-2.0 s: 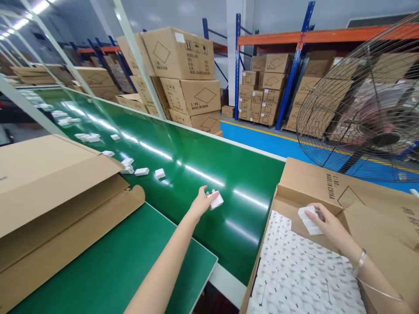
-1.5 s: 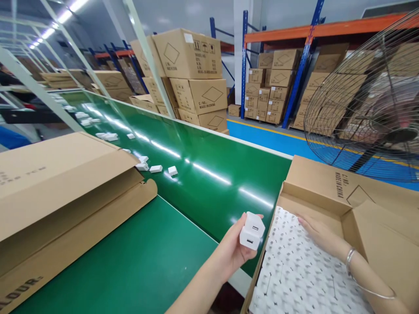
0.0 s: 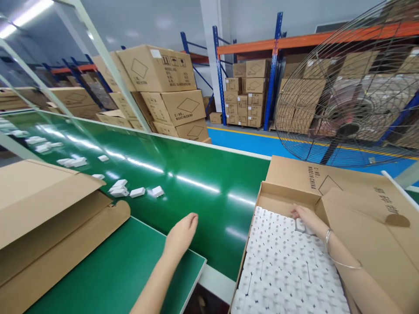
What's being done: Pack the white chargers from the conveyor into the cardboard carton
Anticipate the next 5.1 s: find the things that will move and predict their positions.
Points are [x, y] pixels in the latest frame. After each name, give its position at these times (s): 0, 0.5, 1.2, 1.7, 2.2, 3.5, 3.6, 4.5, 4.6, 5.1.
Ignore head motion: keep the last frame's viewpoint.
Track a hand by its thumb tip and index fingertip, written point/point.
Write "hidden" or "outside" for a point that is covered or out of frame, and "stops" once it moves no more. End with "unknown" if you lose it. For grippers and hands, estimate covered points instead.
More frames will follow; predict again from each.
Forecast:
left hand: [197, 217]/[200, 219] [184, 230]/[186, 239] [185, 233]/[185, 244] [184, 233]/[184, 244] stops
right hand: [295, 205]/[292, 212] [297, 210]/[299, 223] [305, 207]/[301, 218] [308, 206]/[303, 220] [310, 207]/[304, 214] [306, 227]/[303, 233] [299, 226]/[297, 232] [313, 223]/[310, 231] [314, 226]/[310, 233] [315, 233]/[313, 239]

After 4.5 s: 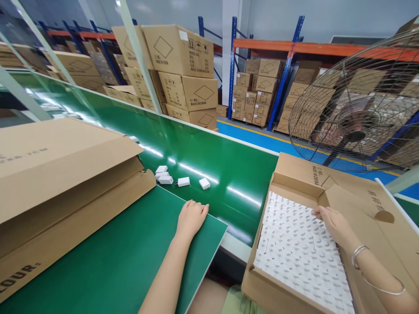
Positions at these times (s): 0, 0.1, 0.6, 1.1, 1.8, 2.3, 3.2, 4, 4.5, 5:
white charger: [204, 183] [204, 183] [204, 183] [204, 183] [204, 183] [217, 185] hidden [289, 214] [326, 203] hidden
white charger: [183, 181] [183, 181] [183, 181] [183, 181] [183, 181] [183, 181] hidden [287, 211] [322, 198] hidden
left hand: [208, 204]/[205, 216] [208, 204]/[205, 216] [208, 204]/[205, 216] [208, 204]/[204, 215] [207, 202]/[206, 213] [207, 201]/[207, 213] [208, 202]/[214, 184] [205, 205]/[209, 207] [206, 206]/[209, 208] [202, 204]/[206, 204]
right hand: [320, 207]/[314, 215] [320, 209]/[314, 217] [321, 214]/[317, 221] [324, 244]/[318, 247] [262, 199]/[263, 206] [221, 193]/[226, 187] [210, 189]/[210, 190] [298, 220]/[279, 226] [318, 204]/[322, 199] [295, 193]/[295, 195]

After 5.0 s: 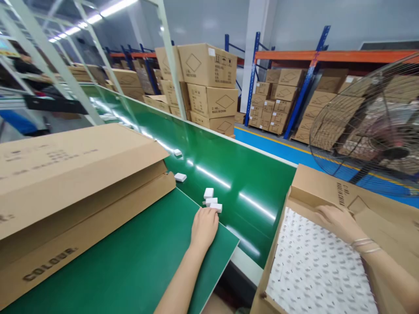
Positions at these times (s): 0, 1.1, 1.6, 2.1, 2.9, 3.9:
bunch of three white chargers: [211, 201] [218, 205] [215, 211] [212, 213] [220, 205] [229, 226]
left hand: [215, 213]/[219, 213] [207, 206]/[213, 207] stops
right hand: [315, 213]/[315, 215] [232, 203]/[223, 195] [232, 218]/[219, 200] [223, 223]/[215, 208] [228, 210]/[230, 197] [239, 206]/[236, 218]

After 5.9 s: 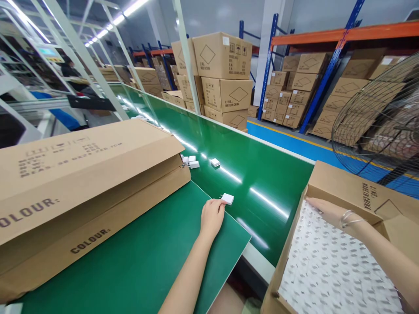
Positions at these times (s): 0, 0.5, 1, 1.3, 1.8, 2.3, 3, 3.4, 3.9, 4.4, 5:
white charger: [228, 199] [228, 199] [228, 199] [228, 199] [232, 213] hidden [331, 216] hidden hidden hidden hidden
white charger: [215, 162] [215, 162] [215, 162] [215, 162] [215, 162] [215, 162] [215, 162] [215, 162] [210, 169] [187, 158] [201, 162]
white charger: [192, 159] [192, 159] [192, 159] [192, 159] [192, 159] [192, 159] [192, 159] [192, 159] [192, 159] [192, 159] [207, 165]
right hand: [309, 202]/[302, 203] [307, 212]/[305, 202] [308, 212]/[308, 202] [310, 207]/[309, 198] [238, 216]/[233, 207] [262, 213]/[257, 216] [338, 211]/[334, 207] [330, 206]/[325, 203] [235, 178]/[238, 172] [224, 169]/[217, 167] [232, 175]/[233, 170]

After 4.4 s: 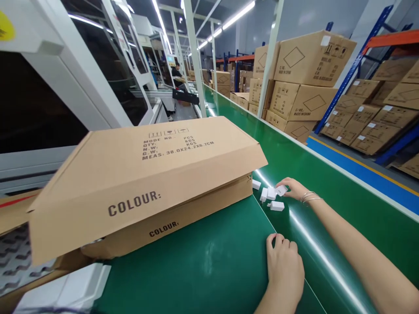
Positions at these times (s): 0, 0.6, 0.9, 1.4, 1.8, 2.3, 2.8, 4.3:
white charger: [282, 189] [294, 198] [303, 202] [319, 215] hidden hidden hidden hidden
white charger: [272, 193] [290, 197] [294, 202] [309, 214] hidden hidden hidden hidden
white charger: [277, 206] [277, 206] [277, 206] [277, 206] [277, 206] [277, 206] [277, 206] [334, 283]
white charger: [264, 194] [264, 194] [264, 194] [264, 194] [264, 194] [264, 194] [264, 194] [307, 250]
left hand: [294, 253]/[299, 257] [294, 252]/[299, 256] [293, 251]/[299, 256] [294, 250]/[298, 257] [294, 254]/[298, 258] [318, 285]/[320, 283] unknown
right hand: [286, 194]/[278, 188] [293, 204]/[294, 197] [295, 205]/[297, 194] [304, 213]/[304, 204] outside unknown

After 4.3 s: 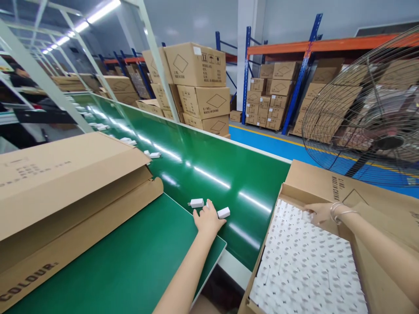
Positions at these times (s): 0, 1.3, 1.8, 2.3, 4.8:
white charger: [224, 213] [272, 274] [312, 223] hidden hidden
white charger: [209, 204] [269, 256] [307, 215] hidden hidden
white charger: [197, 203] [197, 203] [197, 203] [224, 212] hidden
left hand: [224, 219]/[209, 200] [259, 267]/[269, 245] [251, 224]/[248, 205] [224, 216]/[228, 215] [182, 215]/[186, 202]

